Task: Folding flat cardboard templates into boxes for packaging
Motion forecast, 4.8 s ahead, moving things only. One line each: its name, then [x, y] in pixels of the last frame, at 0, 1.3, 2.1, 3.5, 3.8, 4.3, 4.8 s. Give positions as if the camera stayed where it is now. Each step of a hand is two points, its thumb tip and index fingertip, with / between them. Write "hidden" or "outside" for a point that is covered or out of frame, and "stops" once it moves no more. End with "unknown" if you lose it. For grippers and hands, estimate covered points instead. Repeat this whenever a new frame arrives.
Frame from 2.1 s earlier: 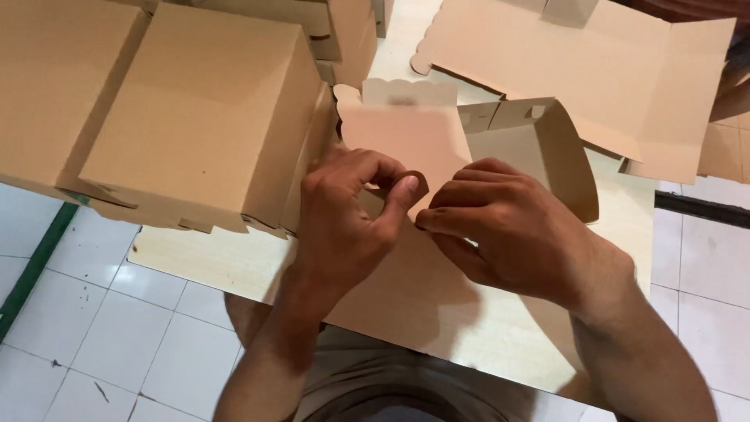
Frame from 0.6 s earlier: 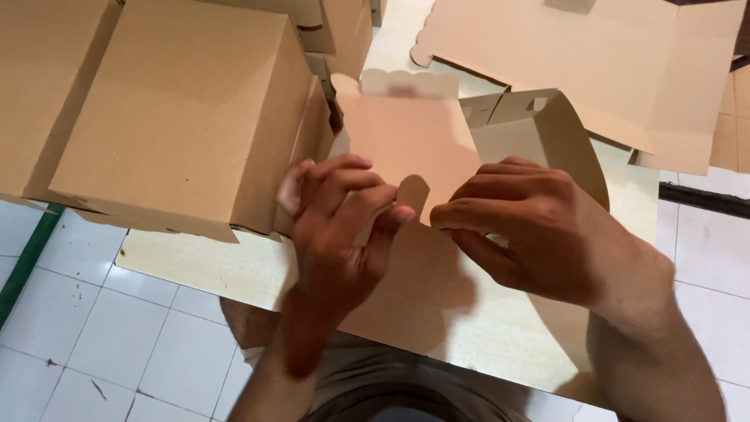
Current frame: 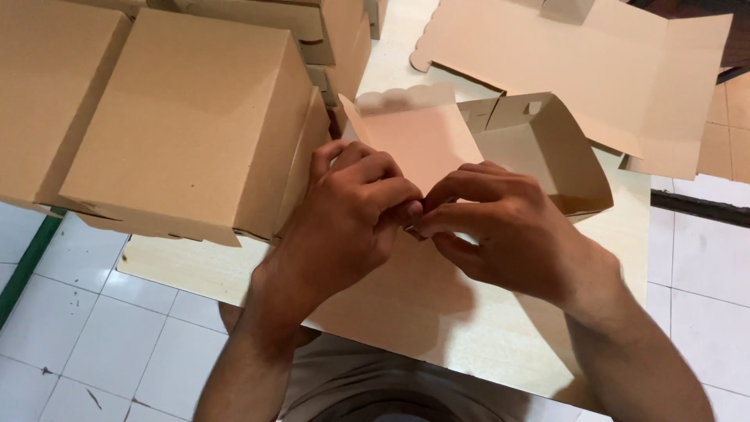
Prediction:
brown cardboard box with scalloped lid: [475, 150] [475, 140] [474, 139] [478, 134] stops
left hand: [410, 206]/[415, 211] [414, 203]/[420, 204] [412, 201]/[425, 202] [420, 197]/[422, 200] [420, 196]/[422, 202] [419, 188]/[420, 203] [398, 191]/[416, 202]
right hand: [418, 226]/[413, 233] [421, 219]/[433, 219] [421, 221]/[432, 224] [424, 203]/[439, 213] [425, 211]/[438, 213] [427, 208]/[443, 218] [418, 207]/[436, 215]

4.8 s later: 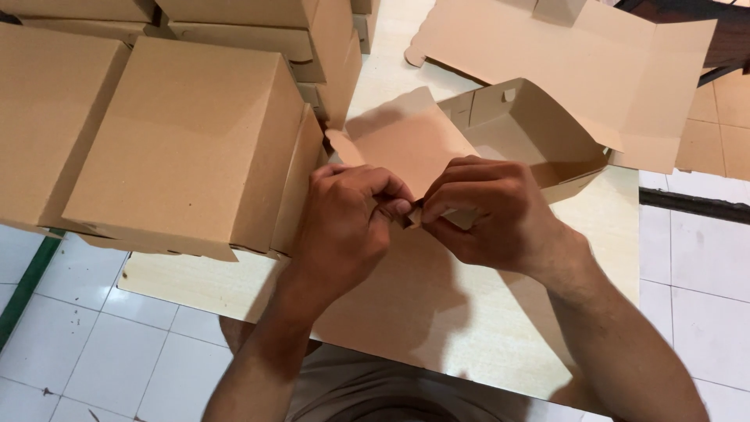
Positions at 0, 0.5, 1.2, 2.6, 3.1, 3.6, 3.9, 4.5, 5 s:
brown cardboard box with scalloped lid: [463, 143] [464, 138] [471, 148] [456, 152] [465, 149] [465, 151] [465, 152] [472, 159] [474, 193]
left hand: [390, 202]/[407, 211] [407, 199]/[407, 208] [404, 221]/[400, 195] [388, 230]/[393, 208] [402, 244]/[393, 209] [391, 245]/[388, 221] [397, 240]/[388, 222] [372, 225]/[357, 224] [394, 257]/[390, 227]
right hand: [408, 217]/[426, 224] [410, 205]/[426, 219] [410, 239]/[412, 237] [403, 244]/[404, 250] [423, 227]/[414, 224] [412, 230]/[408, 221] [430, 230]/[407, 226] [480, 250]/[422, 241] [619, 226]/[578, 260]

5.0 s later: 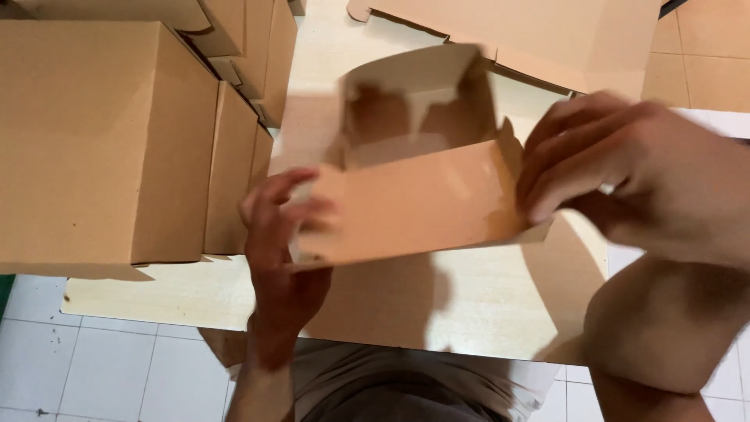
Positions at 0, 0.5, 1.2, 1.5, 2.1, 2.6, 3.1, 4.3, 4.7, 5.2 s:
brown cardboard box with scalloped lid: [416, 164] [456, 130] [388, 116] [386, 113] [380, 102] [381, 106] [383, 111] [377, 89] [367, 80] [363, 77]
left hand: [332, 248]/[332, 213] [482, 201]/[475, 208] [478, 181]/[472, 179] [483, 174]/[479, 178] [473, 146]/[475, 155] [462, 144]/[464, 156] [475, 163]/[467, 130] [449, 112]/[452, 128] [443, 105]/[443, 97] [449, 113]/[447, 107]
right hand: [573, 182]/[532, 224] [583, 219]/[557, 150] [495, 142]/[509, 150] [516, 102]/[525, 82] [512, 104]/[518, 83] [503, 128]/[514, 90] [506, 131]/[494, 134] [460, 137]/[445, 146] [515, 105]/[484, 135] [489, 94]/[484, 138]

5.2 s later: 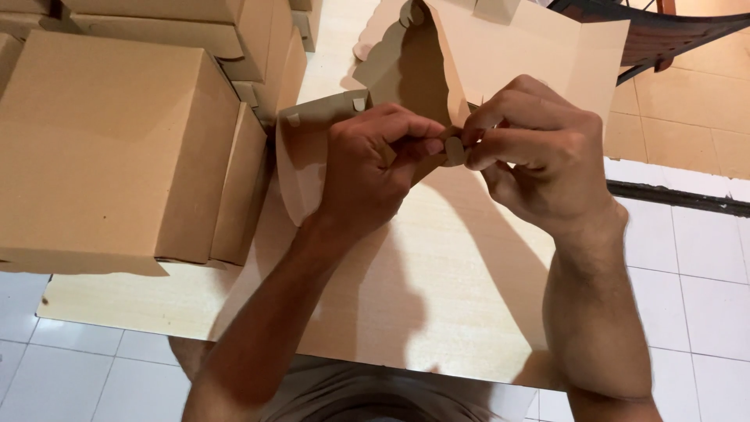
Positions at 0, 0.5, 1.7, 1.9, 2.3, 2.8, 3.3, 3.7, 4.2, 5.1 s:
brown cardboard box with scalloped lid: [375, 108] [376, 110] [372, 111] [376, 108] [377, 113] [374, 111] [371, 111] [373, 120] [371, 148] [371, 150]
left hand: [445, 144]/[445, 139] [446, 147]/[444, 141] [430, 151]/[437, 149] [434, 147]/[434, 148] [437, 147]/[442, 147] [433, 148]/[440, 147] [448, 143]/[451, 127] [452, 149]/[453, 163] [459, 176]/[448, 196] [447, 183]/[443, 196]
right hand: [480, 132]/[475, 167] [463, 141]/[462, 161] [459, 133]/[463, 158] [457, 143]/[459, 164] [457, 149]/[471, 164] [460, 137]/[467, 158] [455, 141]/[464, 153] [451, 154]/[466, 170] [466, 201]/[440, 182] [467, 194]/[453, 191]

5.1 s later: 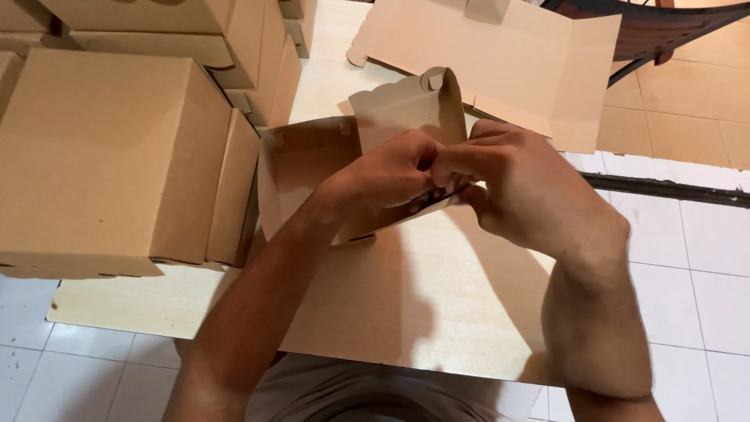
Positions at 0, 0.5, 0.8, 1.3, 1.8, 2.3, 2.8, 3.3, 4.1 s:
brown cardboard box with scalloped lid: [361, 152] [363, 146] [362, 151] [367, 149] [382, 147] [439, 215] [401, 204] [408, 202] [421, 186]
left hand: [437, 182]/[434, 195] [454, 181]/[460, 177] [448, 179]/[444, 184] [448, 183]/[448, 189] [459, 189]/[461, 188] [363, 247]/[365, 248] [320, 201]/[330, 198] [357, 236]/[335, 236] [352, 228]/[332, 209]
right hand: [457, 193]/[441, 190] [487, 166]/[466, 160] [484, 174]/[466, 161] [495, 172]/[466, 160] [482, 158]/[507, 107] [602, 93]/[623, 67] [473, 194]/[446, 133] [477, 199]/[454, 179] [495, 204]/[483, 175]

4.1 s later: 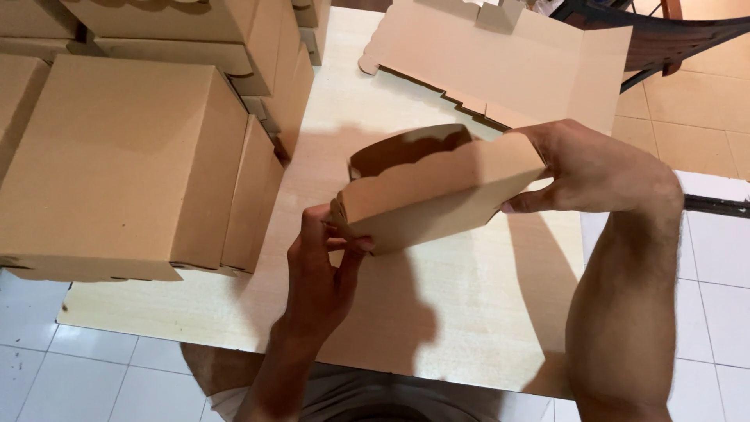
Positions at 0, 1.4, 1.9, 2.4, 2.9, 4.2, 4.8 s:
brown cardboard box with scalloped lid: [434, 193] [443, 206] [474, 256] [464, 275] [465, 284] [457, 258] [424, 249]
left hand: [365, 234]/[345, 215] [405, 241]/[385, 189] [398, 231]/[407, 206] [399, 236]/[404, 214] [404, 239]/[406, 234] [405, 236]/[401, 205] [379, 211]/[369, 186]
right hand: [508, 212]/[496, 183] [451, 172]/[441, 137] [438, 202]/[411, 191] [429, 224]/[416, 216] [425, 229]/[404, 219] [510, 175]/[466, 181] [472, 174]/[469, 182]

